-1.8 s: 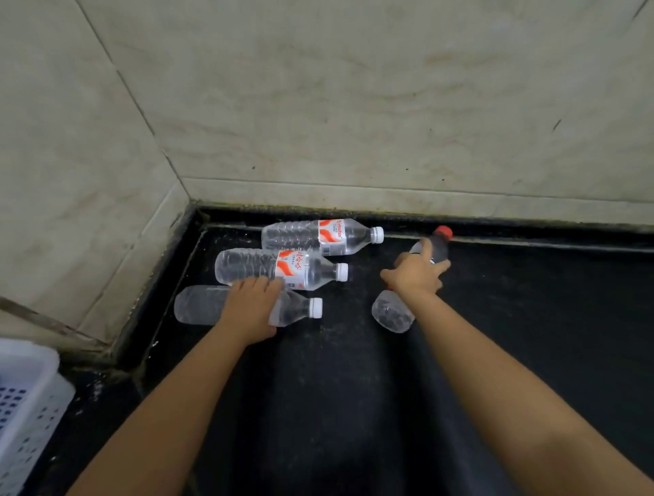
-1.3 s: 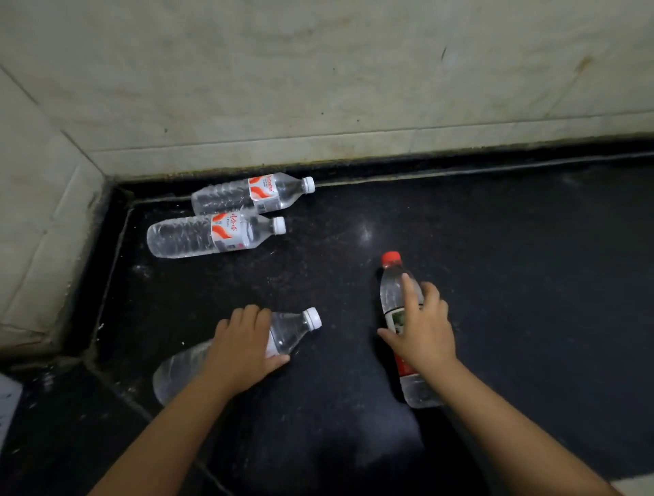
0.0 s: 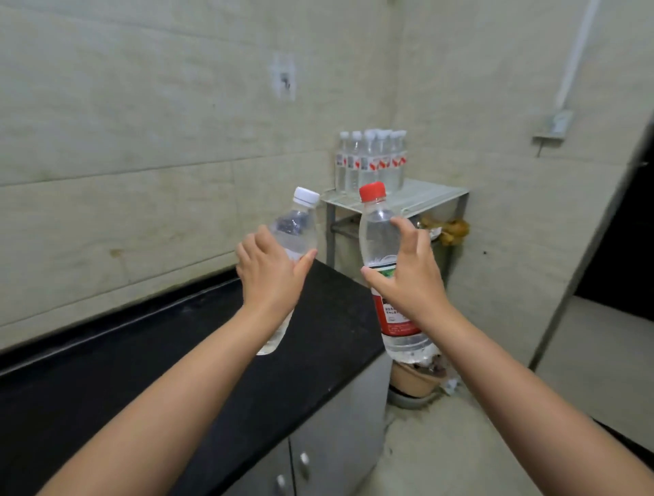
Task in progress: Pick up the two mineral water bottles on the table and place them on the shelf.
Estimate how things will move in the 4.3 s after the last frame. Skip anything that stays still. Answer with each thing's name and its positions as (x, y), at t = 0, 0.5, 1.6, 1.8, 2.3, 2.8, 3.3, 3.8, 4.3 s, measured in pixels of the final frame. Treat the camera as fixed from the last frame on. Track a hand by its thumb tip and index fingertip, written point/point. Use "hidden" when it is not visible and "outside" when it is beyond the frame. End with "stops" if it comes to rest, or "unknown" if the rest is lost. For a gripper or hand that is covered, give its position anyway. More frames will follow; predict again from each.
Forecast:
white-capped clear water bottle: (282, 271) (378, 177) (385, 170) (389, 167) (392, 167) (390, 167) (393, 164) stops
red-capped water bottle: (392, 276) (439, 177) (400, 172) (398, 174) (405, 170) (403, 172) (402, 170) (400, 171) (395, 170)
left hand: (309, 248)/(259, 225) (390, 164)/(360, 161) (388, 165)/(366, 158) (385, 155)/(367, 149) (384, 140)/(375, 141) (383, 139)/(374, 139) (385, 138)/(374, 132) (388, 140)/(378, 134) (389, 140)/(377, 138)
right hand: (364, 266)/(387, 215) (423, 174)/(439, 144) (399, 171)/(407, 151) (400, 171)/(401, 149) (396, 139)/(409, 141) (400, 144)/(393, 141) (403, 145)/(392, 140) (398, 143)/(390, 136) (393, 145)/(385, 139)

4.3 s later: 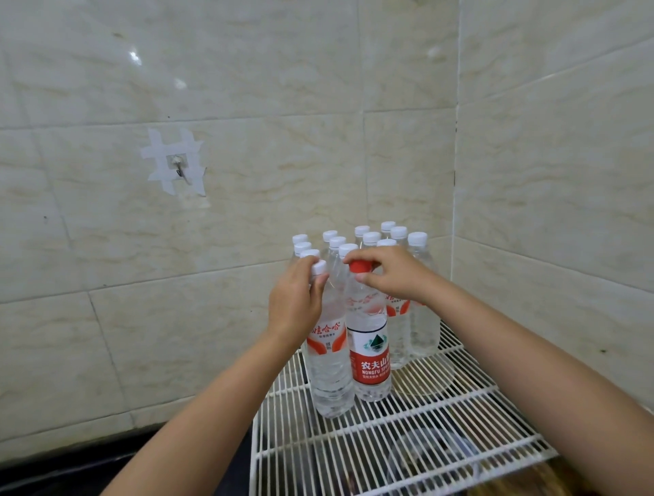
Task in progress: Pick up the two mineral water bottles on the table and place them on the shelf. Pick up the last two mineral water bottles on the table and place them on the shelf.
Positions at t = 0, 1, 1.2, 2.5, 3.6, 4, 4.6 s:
left hand: (327, 270)/(315, 259) (206, 335)/(207, 312) outside/(7, 490) unknown
right hand: (353, 277)/(338, 260) (282, 307)/(277, 294) (105, 449)/(128, 406) unknown

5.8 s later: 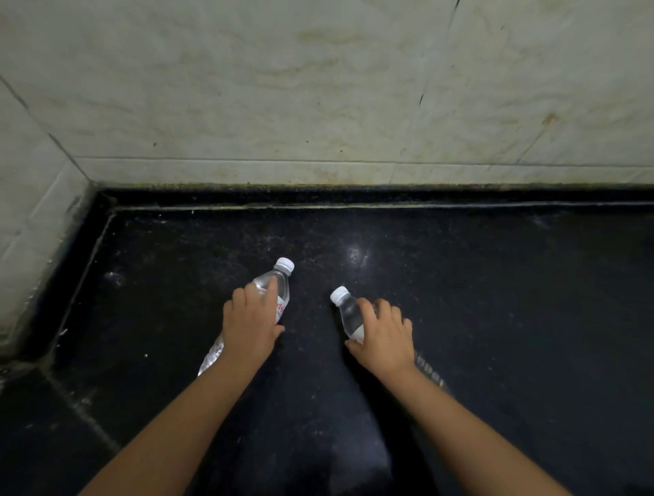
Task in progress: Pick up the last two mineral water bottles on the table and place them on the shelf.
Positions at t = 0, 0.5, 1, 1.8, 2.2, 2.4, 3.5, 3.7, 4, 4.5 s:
white-capped clear water bottle: (386, 346) (385, 349) (523, 415) hidden outside outside outside outside outside outside
white-capped clear water bottle: (246, 319) (227, 317) (346, 322) outside outside outside outside outside outside outside
left hand: (283, 326)/(267, 278) (266, 302)/(240, 262) (363, 348)/(347, 290) outside outside outside outside outside outside outside
right hand: (346, 335)/(357, 294) (346, 335)/(357, 294) (445, 362)/(463, 318) unknown

